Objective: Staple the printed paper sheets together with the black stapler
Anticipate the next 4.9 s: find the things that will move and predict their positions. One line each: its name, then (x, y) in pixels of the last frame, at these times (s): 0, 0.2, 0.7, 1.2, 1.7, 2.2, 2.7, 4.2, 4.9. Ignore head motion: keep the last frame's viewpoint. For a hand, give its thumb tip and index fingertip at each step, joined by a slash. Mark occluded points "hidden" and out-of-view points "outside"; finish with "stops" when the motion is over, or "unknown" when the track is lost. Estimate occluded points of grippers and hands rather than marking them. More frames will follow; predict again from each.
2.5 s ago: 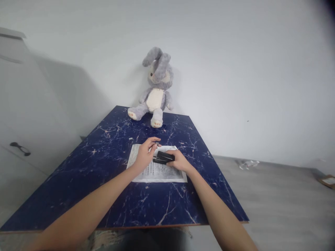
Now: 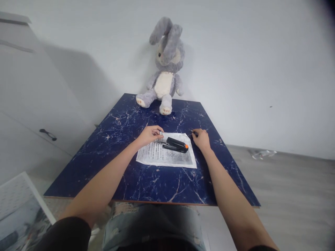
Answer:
black stapler with orange button: (176, 145) (176, 145) (176, 145) (176, 145) (176, 145) (176, 145) (176, 145) (196, 135) (195, 164)
left hand: (164, 137)/(163, 133) (164, 136)/(161, 133) (162, 131)/(160, 131) (154, 135)/(156, 134) (159, 139)/(160, 136) (160, 145)/(162, 142) (160, 147)/(163, 143) (155, 138)/(156, 136) (150, 135)/(152, 138)
right hand: (194, 133)/(192, 131) (196, 133)/(194, 130) (200, 133)/(196, 130) (196, 135)/(194, 133) (196, 135)/(194, 133) (195, 136)/(193, 133) (193, 134)/(191, 132) (191, 135)/(195, 136) (191, 166)/(195, 168)

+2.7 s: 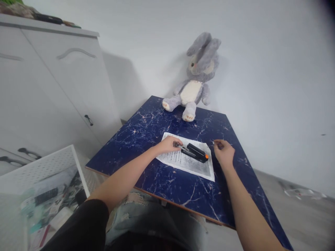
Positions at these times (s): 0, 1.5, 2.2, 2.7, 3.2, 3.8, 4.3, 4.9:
black stapler with orange button: (196, 153) (219, 146) (213, 176) (205, 171) (209, 173) (211, 174) (209, 174) (206, 175)
printed paper sheets: (186, 156) (184, 154) (182, 149) (180, 151) (181, 155) stops
left hand: (180, 149)/(183, 146) (176, 140)/(176, 139) (172, 137)/(173, 139) (173, 139)/(172, 141) (171, 140)/(172, 142) (172, 140)/(173, 141) (174, 139)/(174, 140) (174, 142)/(176, 140)
right hand: (215, 145)/(213, 142) (214, 145)/(218, 147) (210, 176)/(215, 179) (200, 171)/(205, 174) (204, 172)/(208, 174) (205, 173)/(208, 174) (204, 172)/(205, 172) (201, 174)/(201, 170)

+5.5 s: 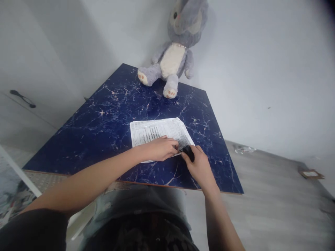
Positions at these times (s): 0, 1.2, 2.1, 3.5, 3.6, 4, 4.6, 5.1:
black stapler with orange button: (187, 152) (187, 150) (207, 147) (170, 128) (169, 125) (168, 124) (177, 124) (178, 126)
left hand: (174, 154)/(177, 157) (176, 161)/(180, 162) (163, 151)/(171, 152) (153, 115)/(156, 115) (152, 114)/(156, 115) (152, 116)/(156, 115) (148, 112)/(152, 112) (151, 109)/(161, 113)
right hand: (185, 152)/(185, 151) (186, 149)/(187, 151) (207, 148)/(207, 142) (175, 133)/(167, 122) (176, 132)/(164, 125) (172, 131)/(161, 128) (179, 126)/(179, 117) (195, 122)/(192, 120)

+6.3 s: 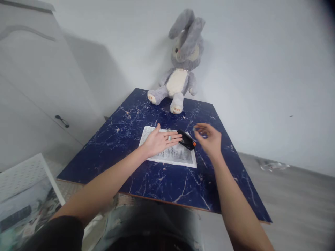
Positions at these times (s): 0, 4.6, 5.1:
left hand: (163, 124)/(178, 131) (64, 201)/(66, 196) (48, 203)/(48, 204)

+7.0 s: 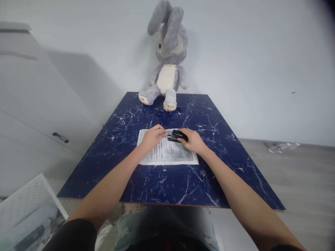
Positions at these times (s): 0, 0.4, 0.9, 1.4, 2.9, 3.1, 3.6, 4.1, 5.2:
black stapler with orange button: (178, 137) (177, 138) (178, 137) (178, 137) (177, 142) (176, 143) (195, 126) (197, 131) (193, 136)
printed paper sheets: (168, 147) (168, 147) (168, 147) (168, 147) (168, 147) (168, 147) (168, 147) (164, 147) (162, 142)
left hand: (166, 136)/(168, 134) (167, 137)/(168, 137) (165, 138)/(168, 138) (156, 131)/(159, 129) (167, 142)/(169, 137) (169, 145)/(171, 138) (165, 135)/(167, 130) (160, 132)/(165, 130) (153, 130)/(160, 127)
right hand: (179, 139)/(176, 132) (178, 139)/(175, 132) (178, 139)/(175, 132) (178, 139)/(175, 132) (176, 144)/(173, 136) (173, 145)/(171, 138) (195, 127)/(195, 120) (198, 132)/(197, 126) (193, 140)/(189, 138)

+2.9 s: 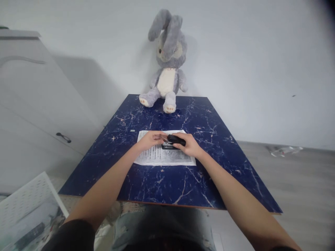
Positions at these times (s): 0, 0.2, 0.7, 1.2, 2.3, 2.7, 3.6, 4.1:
black stapler with orange button: (175, 142) (173, 143) (193, 128) (195, 132) (191, 137) (188, 137) stops
printed paper sheets: (165, 149) (165, 149) (165, 149) (162, 147) (160, 143) (159, 143) (159, 142) (157, 140)
left hand: (165, 143)/(167, 137) (167, 145)/(169, 139) (164, 136)/(166, 131) (159, 133)/(164, 131) (153, 131)/(160, 128) (153, 130)/(160, 127) (152, 130)/(159, 127) (149, 130)/(156, 126)
right hand: (174, 144)/(171, 137) (171, 145)/(169, 138) (193, 128)/(193, 122) (196, 133)/(195, 127) (191, 140)/(187, 139) stops

